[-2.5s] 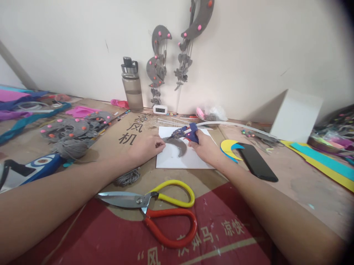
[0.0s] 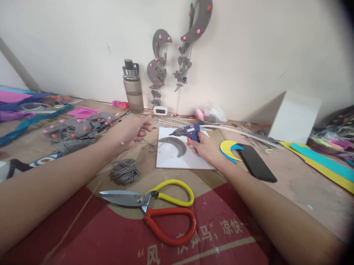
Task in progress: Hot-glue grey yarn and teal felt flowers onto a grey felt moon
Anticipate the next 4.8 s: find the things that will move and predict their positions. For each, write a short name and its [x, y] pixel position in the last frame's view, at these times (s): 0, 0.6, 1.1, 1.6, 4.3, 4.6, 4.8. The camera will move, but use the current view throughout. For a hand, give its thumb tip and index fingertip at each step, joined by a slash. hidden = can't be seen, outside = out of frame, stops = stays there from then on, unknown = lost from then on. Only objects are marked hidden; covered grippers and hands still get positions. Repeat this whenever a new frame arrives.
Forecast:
blue hot glue gun: [189, 132] [195, 126] [195, 128] [195, 128] hidden hidden [199, 118]
left hand: [152, 118]/[151, 128] [162, 126]/[160, 128] [150, 130]/[149, 130] [150, 144]/[148, 144] [225, 159]/[233, 151] [206, 138]/[199, 125] [172, 121]/[177, 128]
right hand: [190, 141]/[191, 140] [191, 133]/[193, 133] [190, 136]/[193, 136] [190, 134]/[192, 136] unknown

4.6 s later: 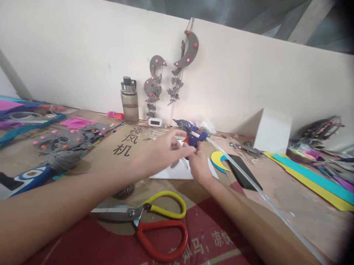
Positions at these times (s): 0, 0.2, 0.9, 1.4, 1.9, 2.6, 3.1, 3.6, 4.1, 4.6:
blue hot glue gun: hidden [191, 131] [181, 138] [184, 138] [190, 136] [191, 136] [188, 138] [187, 139] stops
grey yarn strand: hidden hidden hidden hidden hidden hidden [162, 161] [161, 152] stops
left hand: [195, 150]/[190, 138] [166, 134]/[170, 140] [162, 145]/[173, 147] [173, 156]/[173, 156] [161, 145]/[161, 148] [171, 150]/[172, 150] [172, 154]/[166, 159] [163, 155]/[160, 157] stops

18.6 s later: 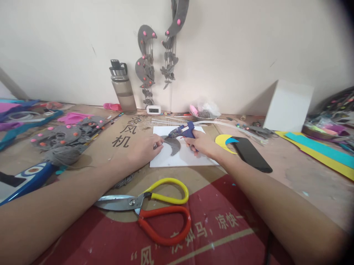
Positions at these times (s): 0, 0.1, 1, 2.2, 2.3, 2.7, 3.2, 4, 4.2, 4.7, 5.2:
left hand: [162, 146]/[160, 151] [162, 146]/[160, 151] [162, 147]/[159, 151] [162, 146]/[159, 150] [162, 146]/[159, 150] [162, 146]/[159, 150] [162, 146]/[159, 151] [162, 146]/[160, 151] [162, 146]/[159, 151] [164, 146]/[161, 148] [163, 144]/[162, 137]

